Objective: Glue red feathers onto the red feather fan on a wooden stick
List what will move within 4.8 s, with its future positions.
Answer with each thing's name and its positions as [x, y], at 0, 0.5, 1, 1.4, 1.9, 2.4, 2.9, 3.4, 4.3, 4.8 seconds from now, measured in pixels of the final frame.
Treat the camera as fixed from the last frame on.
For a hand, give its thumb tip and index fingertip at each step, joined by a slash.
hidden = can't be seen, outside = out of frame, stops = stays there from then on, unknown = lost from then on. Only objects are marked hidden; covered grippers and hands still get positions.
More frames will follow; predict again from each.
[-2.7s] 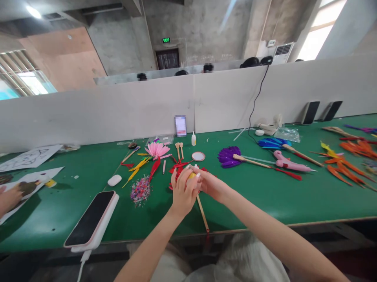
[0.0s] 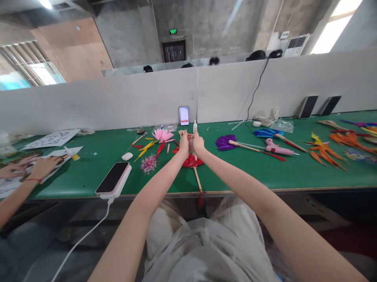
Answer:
small glue bottle with yellow label: hidden [202, 151] [188, 153] [190, 151] [192, 151] [194, 152] [196, 154] [192, 154] hidden hidden

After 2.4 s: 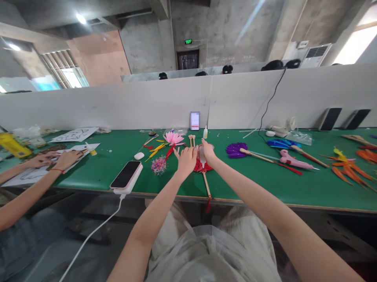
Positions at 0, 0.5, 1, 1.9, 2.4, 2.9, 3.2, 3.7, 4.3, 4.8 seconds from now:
small glue bottle with yellow label: [204, 157] [206, 158] [203, 158] hidden hidden hidden [205, 151] [211, 144] [208, 143] [204, 145]
small red feather: hidden hidden hidden hidden hidden hidden [200, 147] [197, 148] [191, 150] [191, 151]
left hand: [196, 152]/[193, 150] [150, 162]/[146, 161] [180, 150]/[180, 158] [200, 150]/[199, 149] [203, 138]/[203, 139] [204, 137]/[207, 141] [201, 137]/[205, 141] [196, 146]/[196, 145] [189, 144]/[189, 146] [189, 145]/[190, 146]

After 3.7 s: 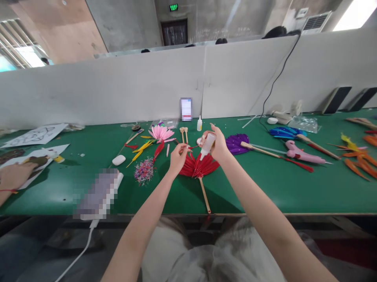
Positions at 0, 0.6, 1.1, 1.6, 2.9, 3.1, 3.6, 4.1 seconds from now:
small glue bottle with yellow label: [207, 145] [204, 145] [199, 149] [205, 154] [202, 154] [202, 152] [208, 150] [219, 149]
small red feather: [190, 148] [182, 152] [183, 153] [182, 153] [179, 154] [179, 153] [190, 160] [196, 160]
left hand: [189, 146]/[189, 144] [179, 145]/[180, 146] [180, 145]/[181, 146] [179, 145]/[179, 146] [175, 145]/[178, 148] [178, 146]/[180, 147] [192, 156]/[192, 156] [198, 157]/[196, 154]
right hand: [212, 122]/[207, 136] [215, 116]/[204, 138] [200, 126]/[197, 142] [203, 127]/[203, 144] [203, 127]/[202, 145] [203, 127]/[201, 144] [215, 128]/[211, 141] [230, 129]/[224, 141]

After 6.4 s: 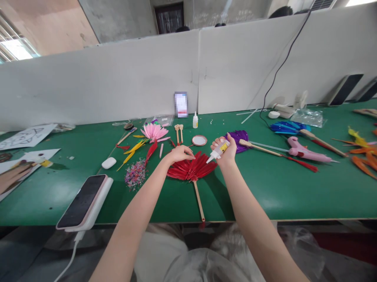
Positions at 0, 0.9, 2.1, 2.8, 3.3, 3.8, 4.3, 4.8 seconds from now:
small glue bottle with yellow label: [219, 150] [197, 150] [176, 148] [171, 148] [174, 152] [178, 142] [189, 137] [197, 133]
left hand: [195, 155]/[195, 152] [196, 151]/[195, 140] [174, 137]/[176, 140] [167, 135]/[170, 136] [164, 133]/[175, 144] [166, 117]/[182, 134] [190, 114]/[197, 125] [186, 131]/[191, 129]
right hand: [232, 129]/[224, 142] [207, 134]/[198, 147] [195, 203]/[194, 199] [197, 183]/[200, 189] [211, 159]/[211, 165] [211, 144]/[211, 150] [182, 152]/[184, 147] [191, 137]/[188, 135]

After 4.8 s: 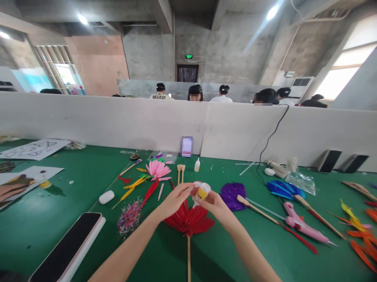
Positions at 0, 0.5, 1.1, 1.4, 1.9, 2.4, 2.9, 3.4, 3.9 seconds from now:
small glue bottle with yellow label: [201, 193] [194, 193] [191, 209] [191, 212] [190, 210] [191, 210] [194, 204] [193, 197] [193, 194]
left hand: [192, 190]/[197, 187] [184, 209]/[184, 192] [200, 226]/[201, 200] [199, 225]/[200, 202] [198, 223]/[198, 204] [199, 222]/[200, 203] [202, 218]/[203, 200] [200, 209]/[202, 193] [200, 205]/[202, 189]
right hand: [196, 199]/[193, 191] [191, 201]/[188, 193] [189, 216]/[185, 209] [192, 220]/[186, 211] [192, 220]/[185, 211] [193, 218]/[185, 210] [194, 212]/[188, 204] [193, 205]/[186, 199] [192, 201]/[186, 197]

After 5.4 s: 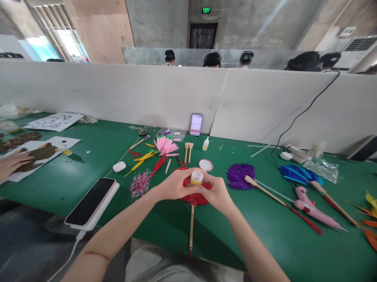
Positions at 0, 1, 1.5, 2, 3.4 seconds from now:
small glue bottle with yellow label: [196, 179] [197, 177] [202, 177] [198, 172] [196, 178]
left hand: [202, 191]/[207, 174] [202, 187]/[206, 172] [208, 189]/[212, 172] [204, 183]/[207, 167] [200, 189]/[206, 171]
right hand: [196, 187]/[190, 180] [196, 183]/[190, 177] [202, 184]/[195, 178] [197, 179]/[192, 175] [195, 185]/[188, 178]

